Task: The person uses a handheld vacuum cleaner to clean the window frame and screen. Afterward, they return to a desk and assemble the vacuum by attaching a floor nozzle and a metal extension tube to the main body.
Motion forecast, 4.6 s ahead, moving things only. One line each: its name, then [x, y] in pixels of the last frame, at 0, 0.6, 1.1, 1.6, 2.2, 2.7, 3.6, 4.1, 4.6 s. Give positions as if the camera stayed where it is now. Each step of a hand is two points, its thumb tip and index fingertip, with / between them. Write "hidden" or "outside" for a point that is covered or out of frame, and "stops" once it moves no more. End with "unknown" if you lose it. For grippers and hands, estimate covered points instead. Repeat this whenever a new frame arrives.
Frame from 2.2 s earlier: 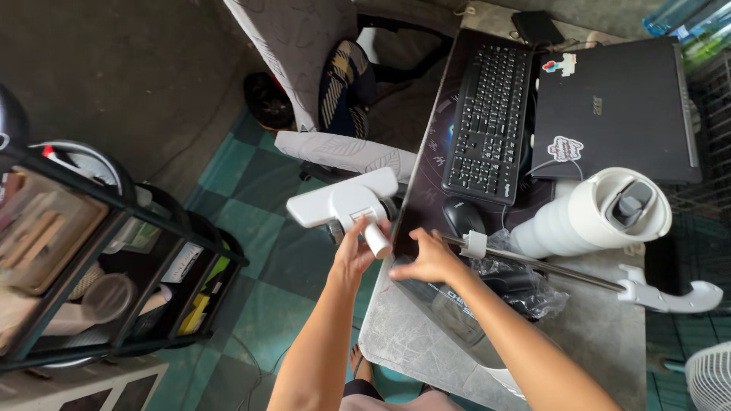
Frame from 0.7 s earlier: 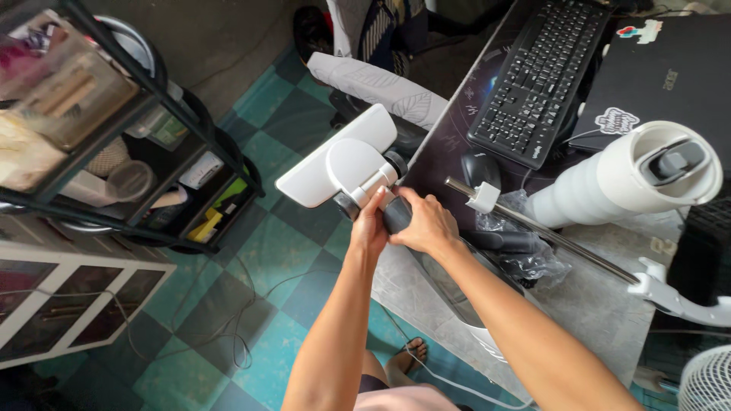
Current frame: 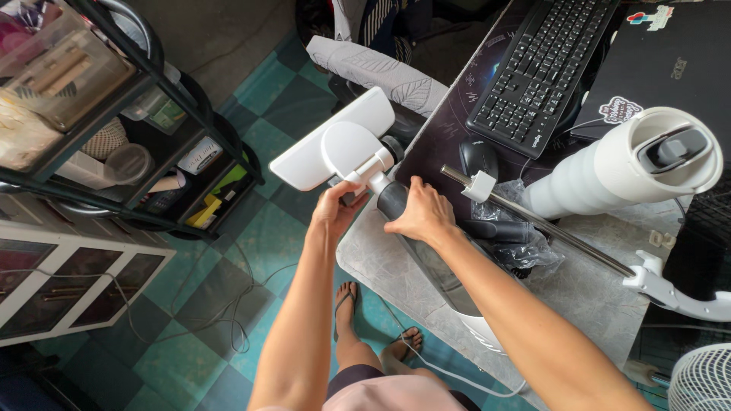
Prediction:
white vacuum floor nozzle: [339, 145] [352, 123] [323, 132] [310, 151] [356, 162] [349, 154] [350, 136] [342, 146] [319, 172]
handheld vacuum main body: [448, 277] [451, 263] [451, 258] [433, 256] [433, 264] [436, 264] [444, 265] [442, 267] [436, 266]
left hand: [354, 183]/[357, 176] [358, 182]/[363, 169] [367, 127]/[326, 169] [324, 172]/[338, 158] [323, 176]/[335, 186] [334, 170]/[337, 176] [333, 168]/[348, 166] [340, 159]/[339, 163] [312, 177]/[321, 176]
right hand: [386, 230]/[414, 183] [396, 226]/[418, 187] [376, 230]/[395, 191] [377, 226]/[389, 189] [374, 225]/[392, 190] [379, 233]/[391, 199] [376, 228]/[388, 198] [376, 223]/[395, 192] [375, 228]/[386, 197]

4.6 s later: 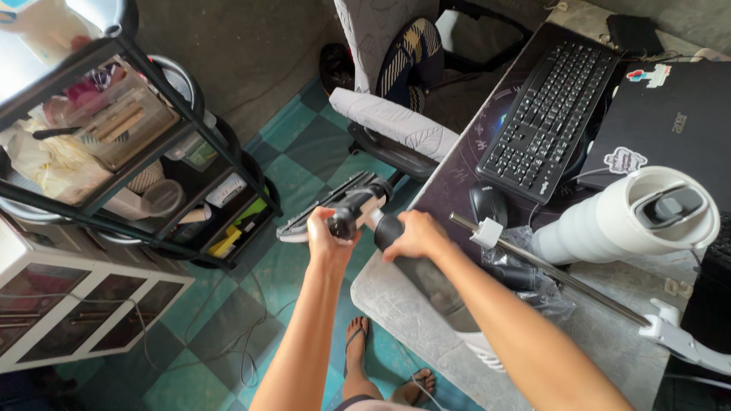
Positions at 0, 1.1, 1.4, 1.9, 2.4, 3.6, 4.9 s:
white vacuum floor nozzle: [337, 208] [318, 206] [327, 182] [333, 172] [330, 193] [337, 188] [321, 194]
handheld vacuum main body: [448, 303] [460, 284] [462, 288] [456, 311] [475, 290] [456, 292] [482, 292]
left hand: [331, 213]/[338, 212] [339, 218]/[353, 180] [338, 204]/[355, 187] [356, 188]/[340, 203] [346, 207]/[339, 221] [349, 222]/[359, 218] [352, 203]/[347, 225]
right hand: [389, 263]/[400, 233] [402, 249]/[400, 238] [400, 252]/[397, 240] [375, 261]/[400, 225] [377, 262]/[395, 225] [394, 254]/[401, 240] [373, 259]/[393, 219]

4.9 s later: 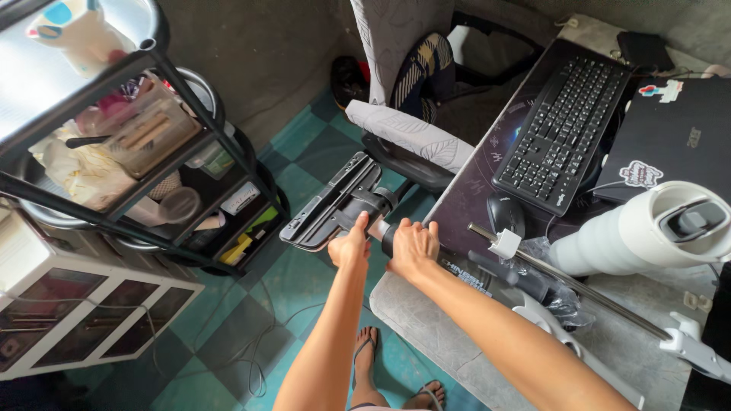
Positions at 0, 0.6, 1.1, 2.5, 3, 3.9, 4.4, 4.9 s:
white vacuum floor nozzle: [337, 205] [362, 231] [348, 206] [345, 201] [354, 202] [363, 191] [351, 200] [337, 210]
handheld vacuum main body: [497, 306] [508, 297] [470, 304] [464, 326] [463, 312] [482, 304] [470, 326] [460, 321]
left hand: [367, 215]/[362, 236] [356, 240]/[370, 241] [349, 220]/[344, 211] [365, 208]/[347, 233] [348, 219]/[350, 224] [369, 228]/[377, 210] [367, 218]/[357, 224] [361, 218]/[348, 226]
right hand: [388, 271]/[408, 232] [399, 265]/[417, 236] [404, 261]/[417, 235] [379, 273]/[403, 240] [394, 268]/[416, 234] [416, 270]/[413, 261] [389, 274]/[412, 243] [383, 277]/[401, 242]

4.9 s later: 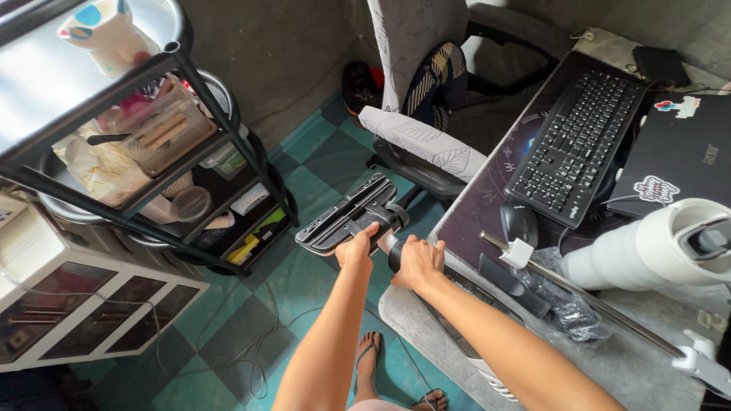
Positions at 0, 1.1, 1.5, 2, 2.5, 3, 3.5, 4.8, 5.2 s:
white vacuum floor nozzle: [352, 217] [366, 201] [379, 184] [369, 199] [367, 210] [372, 207] [372, 210] [383, 199] [383, 199]
handheld vacuum main body: [474, 331] [499, 312] [494, 322] [480, 327] [478, 333] [483, 330] [482, 336] [488, 339] [480, 332]
left hand: [376, 225]/[362, 232] [373, 219]/[393, 202] [380, 210]/[384, 214] [392, 210]/[377, 238] [378, 228]/[373, 235] [387, 221]/[371, 233] [382, 230]/[377, 228] [404, 235]/[402, 237] [427, 252]/[396, 259]
right hand: [397, 285]/[415, 250] [431, 270]/[430, 256] [418, 268]/[435, 242] [406, 277]/[429, 244] [405, 280]/[426, 236] [411, 281]/[435, 249] [411, 282]/[435, 247] [438, 266]/[452, 240] [527, 292]/[532, 280]

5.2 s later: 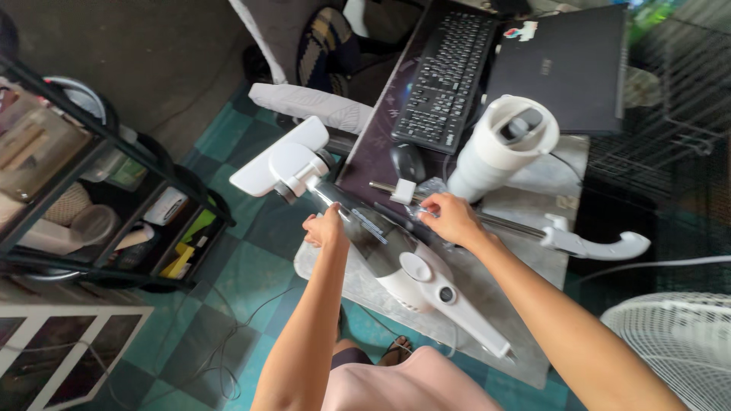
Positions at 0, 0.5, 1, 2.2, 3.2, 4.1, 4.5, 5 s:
white vacuum floor nozzle: [286, 161] [286, 161] [286, 161] [286, 161] [297, 162] [316, 159] [319, 156] [313, 160]
handheld vacuum main body: [400, 265] [406, 267] [406, 268] [397, 267] [398, 265] [404, 285] stops
metal extension tube with white handle: [508, 225] [508, 225] [517, 226] [523, 236] [545, 407] [510, 397] [507, 396] outside
left hand: [339, 205]/[313, 219] [417, 238]/[395, 216] [413, 242]/[407, 227] [415, 280]/[404, 266] [470, 318]/[471, 322] [462, 338]/[468, 342] [465, 338]/[469, 340] [484, 359]/[460, 338]
right hand: [422, 217]/[427, 206] [482, 233]/[483, 229] [492, 239]/[484, 214] [528, 275]/[537, 254] [510, 387]/[517, 398] [490, 392]/[478, 394] [490, 401]/[480, 386] outside

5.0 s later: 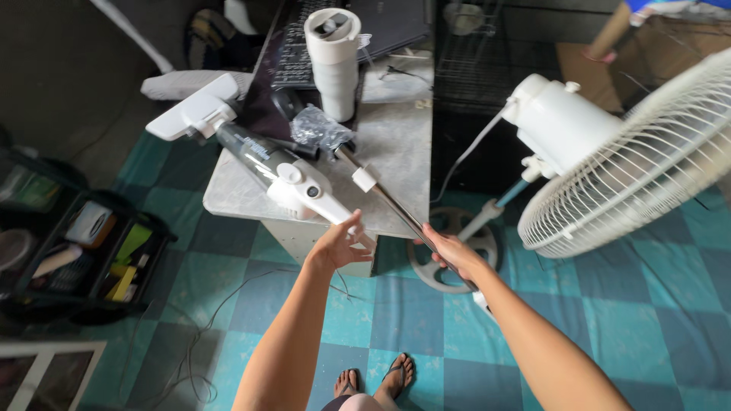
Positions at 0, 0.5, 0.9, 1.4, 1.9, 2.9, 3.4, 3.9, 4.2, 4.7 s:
metal extension tube with white handle: [428, 237] [487, 307] [506, 334] [506, 332] [508, 325] [484, 314] [476, 305] [481, 301] stops
left hand: [357, 213]/[351, 219] [350, 197]/[352, 203] [350, 195]/[348, 198] [349, 195]/[348, 199] [350, 197]/[349, 202] [346, 199]/[354, 207] [351, 205]/[342, 209] [349, 202]/[360, 213] [360, 212]/[369, 230] [383, 250]/[373, 230]
right hand: [426, 226]/[420, 249] [455, 291]/[458, 300] [462, 303]/[470, 307] [454, 302]/[472, 305] [447, 295]/[466, 295] [424, 280]/[435, 294] [416, 269]/[424, 283] [420, 268]/[422, 279] [420, 269]/[425, 280] [420, 270]/[425, 285]

